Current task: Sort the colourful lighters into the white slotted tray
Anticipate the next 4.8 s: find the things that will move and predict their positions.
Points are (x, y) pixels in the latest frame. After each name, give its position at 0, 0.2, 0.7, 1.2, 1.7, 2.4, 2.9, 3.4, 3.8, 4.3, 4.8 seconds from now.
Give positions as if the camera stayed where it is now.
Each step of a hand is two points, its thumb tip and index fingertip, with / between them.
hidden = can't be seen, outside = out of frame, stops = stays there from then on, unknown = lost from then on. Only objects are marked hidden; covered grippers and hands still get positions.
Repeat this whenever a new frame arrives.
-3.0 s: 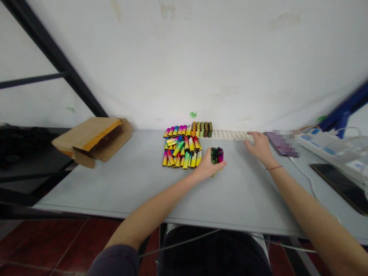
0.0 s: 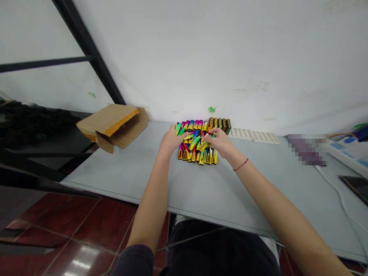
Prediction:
bunch of green and purple lighters: hidden (184, 129) (192, 119) (194, 121) (190, 124) stops
green and gold lighter: (206, 143) (210, 139) (204, 113) (203, 120) (204, 123) stops
right hand: (204, 137)/(208, 132) (206, 132)/(212, 130) (200, 112)/(203, 109) (203, 117)/(203, 117) (203, 119)/(204, 120) (227, 128)/(226, 131) (262, 149)/(259, 151) (244, 154)/(242, 149) (243, 152)/(241, 148) (245, 153)/(241, 149) (261, 146)/(265, 138)

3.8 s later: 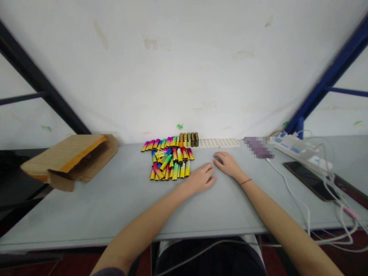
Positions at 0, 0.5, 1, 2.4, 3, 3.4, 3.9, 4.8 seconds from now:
white slotted tray: (228, 143) (228, 143) (228, 143) (221, 159) (221, 158) (221, 158) (221, 157) (212, 167)
red and gold lighter: hidden hidden hidden (155, 172) (151, 163) (172, 149) (177, 156) (186, 157)
left hand: (216, 178)/(216, 170) (215, 179)/(217, 172) (216, 179)/(217, 172) (161, 157)/(153, 165) (157, 153)/(153, 157) (166, 134)/(174, 147) (173, 144)/(177, 158) (184, 145)/(188, 157)
right hand: (215, 160)/(213, 157) (216, 161)/(213, 158) (228, 152)/(231, 144) (228, 165)/(228, 158) (227, 164)/(228, 157) (227, 164)/(227, 157) (227, 164)/(227, 156) (218, 175)/(216, 161)

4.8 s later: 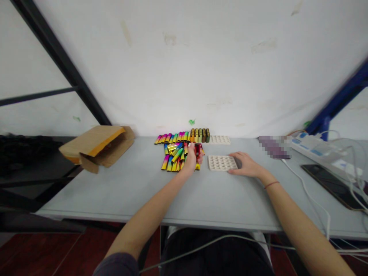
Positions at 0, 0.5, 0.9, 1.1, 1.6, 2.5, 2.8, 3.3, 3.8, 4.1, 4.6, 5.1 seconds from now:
red and gold lighter: (197, 150) (227, 148) (229, 151) (231, 151) stops
silver and gold lighter: hidden (197, 162) (197, 162) (197, 162) (199, 161) (206, 159) (213, 150) (204, 152) (205, 153) (207, 152) (235, 149) (237, 151)
left hand: (196, 138)/(199, 151) (228, 149)/(229, 148) (227, 152)/(229, 150) (230, 153)/(230, 151) (204, 152)/(202, 153) (208, 162)/(207, 160) (216, 144)/(210, 145) (200, 144)/(203, 154) (202, 144)/(205, 156) (203, 144)/(206, 155) (231, 150)/(233, 148) (232, 154)/(232, 149)

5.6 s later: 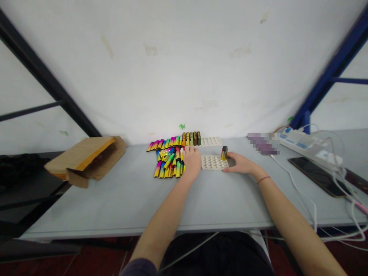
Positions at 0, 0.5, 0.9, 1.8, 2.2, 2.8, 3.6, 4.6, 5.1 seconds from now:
pink and gold lighter: (197, 152) (200, 152) (202, 152) (206, 147) (211, 149) (208, 152) (203, 155) (203, 154) (212, 152)
white slotted tray: (214, 163) (220, 160) (223, 160) (222, 160) (222, 160) (220, 161) stops
left hand: (197, 152)/(197, 152) (200, 157)/(200, 157) (201, 153)/(200, 153) (206, 149)/(207, 147) (214, 150)/(215, 151) unknown
right hand: (223, 170)/(221, 158) (228, 167)/(227, 156) (231, 168)/(229, 156) (230, 168)/(229, 157) (229, 168)/(228, 158) (225, 169)/(226, 158) stops

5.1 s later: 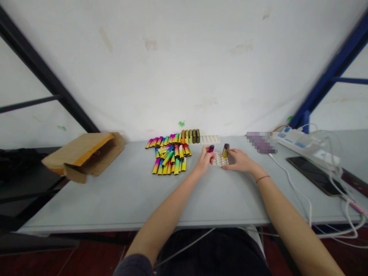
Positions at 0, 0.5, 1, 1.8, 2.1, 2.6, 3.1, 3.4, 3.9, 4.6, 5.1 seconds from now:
pink and gold lighter: (210, 150) (216, 152) (219, 155) (224, 155) stops
red and gold lighter: (188, 150) (188, 150) (188, 150) (188, 150) (190, 149) (193, 147) (195, 148) (197, 149) (194, 149) (202, 147) (217, 154)
left hand: (214, 150)/(211, 151) (220, 155)/(219, 153) (222, 158)/(222, 155) (213, 154)/(212, 150) (191, 150)/(188, 149) (191, 151)/(193, 148) unknown

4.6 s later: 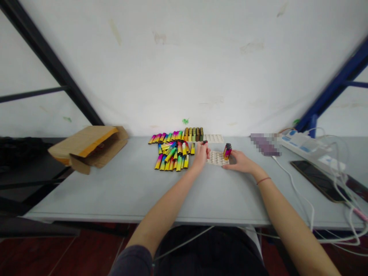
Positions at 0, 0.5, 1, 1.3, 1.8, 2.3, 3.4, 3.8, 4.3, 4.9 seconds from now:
red and gold lighter: (205, 145) (221, 153) (225, 155) stops
silver and gold lighter: (193, 148) (193, 148) (193, 148) (193, 148) (195, 148) (198, 148) (198, 148) (199, 148) (200, 148) (217, 150)
left hand: (206, 141)/(207, 146) (224, 156)/(224, 152) (226, 158)/(227, 153) (226, 157)/(227, 153) (209, 149)/(208, 148) (200, 149)/(199, 149) (195, 139)/(200, 149) (196, 142)/(200, 150) (196, 142)/(201, 151) (221, 150)/(221, 150)

